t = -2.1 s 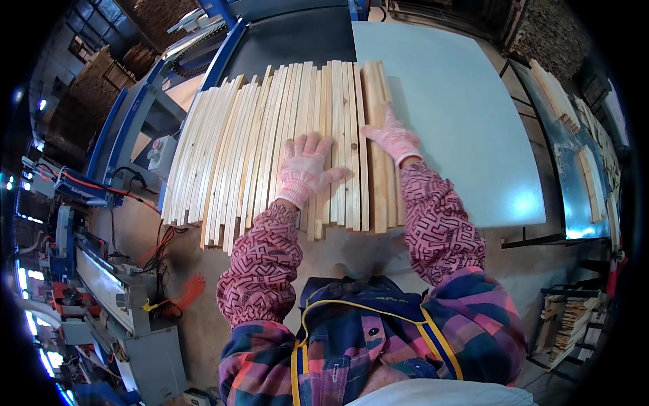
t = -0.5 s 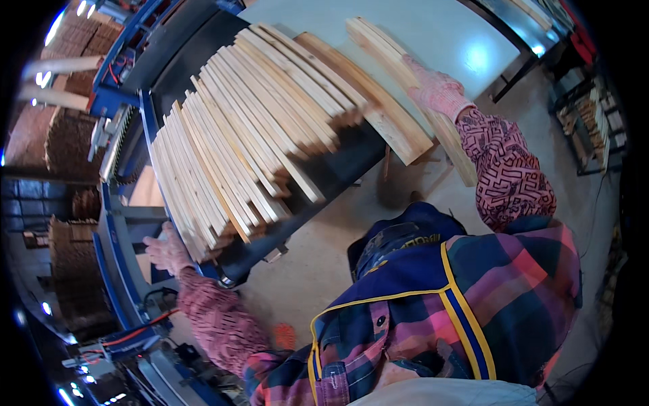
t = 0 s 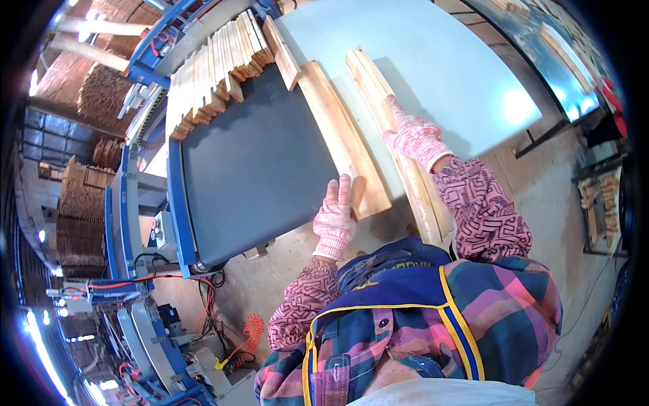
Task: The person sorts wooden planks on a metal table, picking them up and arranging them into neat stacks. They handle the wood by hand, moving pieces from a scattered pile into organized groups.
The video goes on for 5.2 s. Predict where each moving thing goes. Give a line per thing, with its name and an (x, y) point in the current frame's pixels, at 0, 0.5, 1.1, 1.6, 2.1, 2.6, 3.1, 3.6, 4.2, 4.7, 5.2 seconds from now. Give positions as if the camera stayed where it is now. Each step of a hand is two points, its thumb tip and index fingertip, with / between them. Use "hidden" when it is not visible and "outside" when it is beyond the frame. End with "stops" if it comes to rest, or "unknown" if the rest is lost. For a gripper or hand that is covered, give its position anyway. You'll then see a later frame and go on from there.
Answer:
small bundle of pale planks: (398, 137) (356, 104) (339, 71) (343, 76) (378, 122) (349, 169) (313, 131) (245, 177) (149, 238) (161, 254) hidden
single narrow pale plank: (281, 53) (281, 53) (255, 52) (224, 16) hidden hidden hidden hidden hidden hidden hidden
left hand: (351, 212)/(343, 176) (360, 255)/(367, 239) (284, 86)/(276, 92) (350, 138)/(338, 109) (399, 251)/(369, 213) (424, 255)/(393, 214) (389, 199)/(338, 172) (279, 238)/(261, 212) (202, 263)/(179, 263) (369, 297)/(368, 269) (453, 260)/(458, 256)
right hand: (389, 133)/(393, 99) (356, 126)/(341, 89) (379, 118)/(380, 77) (374, 107)/(372, 67) (358, 114)/(369, 73) (395, 154)/(397, 143) (369, 125)/(356, 128) (274, 157)/(284, 154) (186, 250)/(199, 233) (401, 301)/(412, 288) (482, 288)/(487, 280)

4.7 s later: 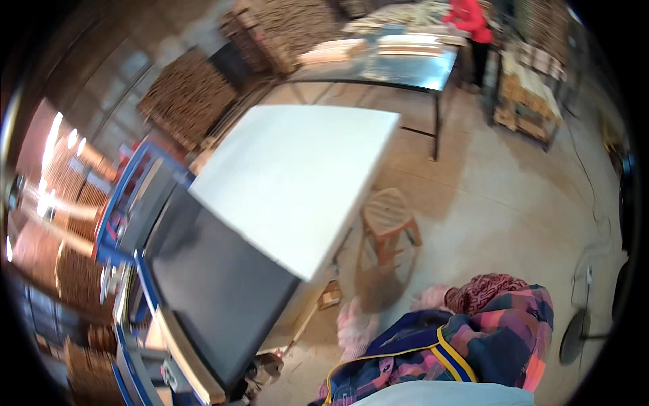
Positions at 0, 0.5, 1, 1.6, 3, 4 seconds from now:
left hand: (379, 319)/(360, 298) (430, 253)/(433, 248) (443, 172)/(442, 172) (454, 118)/(451, 124) (421, 55)/(419, 64) (421, 54)/(412, 60)
right hand: (415, 310)/(419, 298) (468, 245)/(469, 239) (489, 180)/(488, 178) (509, 131)/(505, 129) (458, 42)/(455, 42) (446, 45)/(445, 48)

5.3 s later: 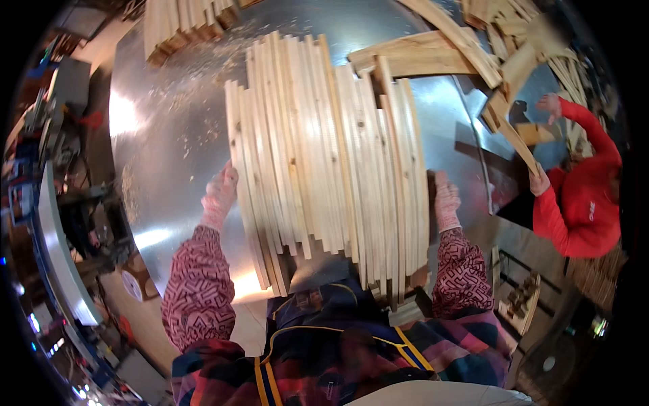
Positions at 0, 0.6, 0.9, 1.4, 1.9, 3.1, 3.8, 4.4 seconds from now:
large stack of pale planks: (324, 167) (266, 236) (218, 294) (167, 351) (188, 387) (216, 365) (239, 378) outside
left hand: (239, 176)/(228, 162) (221, 201)/(238, 193) (203, 243)/(210, 230) (156, 299)/(160, 279) (162, 344)/(157, 324) (164, 327)/(142, 311) (226, 336)/(209, 327) (458, 337)/(471, 327)

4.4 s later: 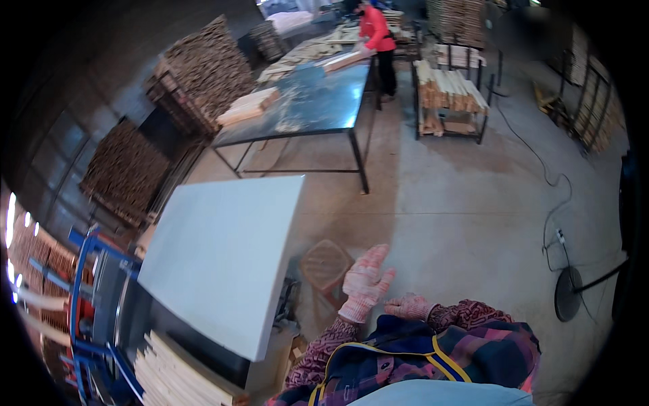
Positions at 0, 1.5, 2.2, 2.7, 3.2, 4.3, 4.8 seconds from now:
small stack of pale planks: (343, 61) (343, 61) (343, 61) (338, 62) (324, 68) stops
left hand: (390, 274)/(381, 251) (379, 121)/(375, 127) (373, 75)/(371, 79) (360, 72)/(351, 73) (336, 67)/(322, 70) (321, 51)/(313, 51) (306, 53)/(304, 59)
right hand: (384, 311)/(383, 303) (405, 121)/(408, 124) (380, 74)/(381, 76) (354, 59)/(355, 62) (346, 61)/(346, 66) (347, 44)/(349, 45) (341, 42)/(343, 44)

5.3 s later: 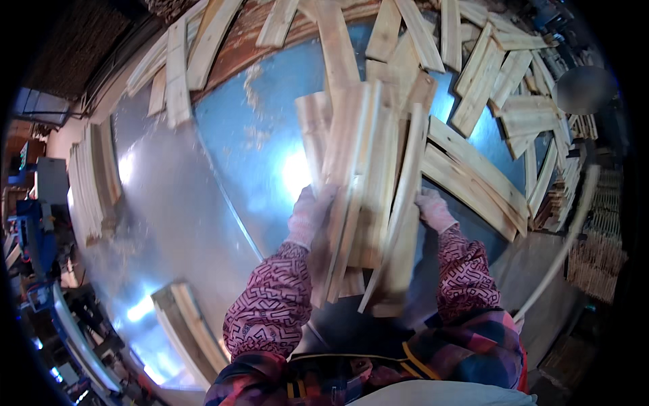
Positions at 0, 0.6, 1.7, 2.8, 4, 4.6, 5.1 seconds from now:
armful of loose flat planks: (365, 193) (289, 306) (257, 345) (254, 389) (254, 389) hidden hidden
stack of planks on edge: hidden hidden (228, 305) (232, 314) (226, 316) (225, 317) (219, 315)
reddish tan plank: hidden hidden (251, 295) (251, 295) (256, 327) hidden hidden
single pale plank: hidden hidden hidden (300, 255) (300, 255) (256, 300) hidden
left hand: (333, 187)/(309, 186) (268, 336)/(261, 309) (255, 360)/(222, 342) (261, 368)/(230, 347) (254, 364)/(217, 345) (252, 358)/(211, 337) (251, 346)/(211, 325)
right hand: (413, 202)/(410, 196) (340, 286)/(340, 275) (258, 319)/(275, 293) (261, 359)/(258, 344) (273, 357)/(269, 339) (262, 345)/(267, 319) (285, 286)/(310, 264)

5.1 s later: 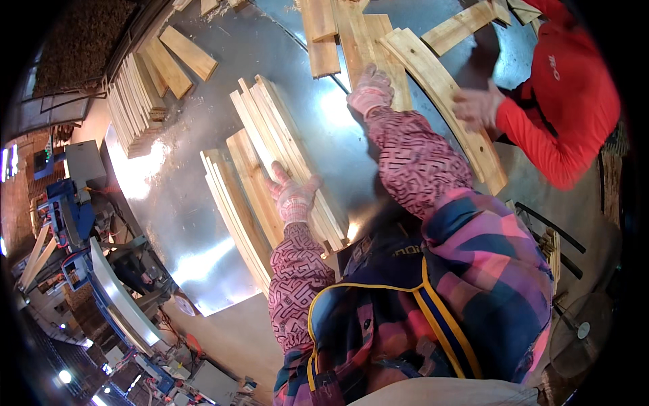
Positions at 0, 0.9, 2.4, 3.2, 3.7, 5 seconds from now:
wide yellowish plank: (357, 51) (353, 84) (609, 169) (600, 124) hidden hidden
long flat yellowish plank: (390, 66) (390, 66) hidden hidden hidden (397, 100)
left hand: (323, 176)/(277, 162) (353, 59)/(336, 54) (573, 182)/(564, 180) (560, 71)/(547, 71) (582, 180)/(573, 171) (363, 275)/(353, 274)
right hand: (356, 97)/(376, 74) (411, 180)/(445, 137) (582, 178)/(579, 184) (585, 126)/(583, 132) (565, 146)/(564, 143) (374, 133)/(402, 104)

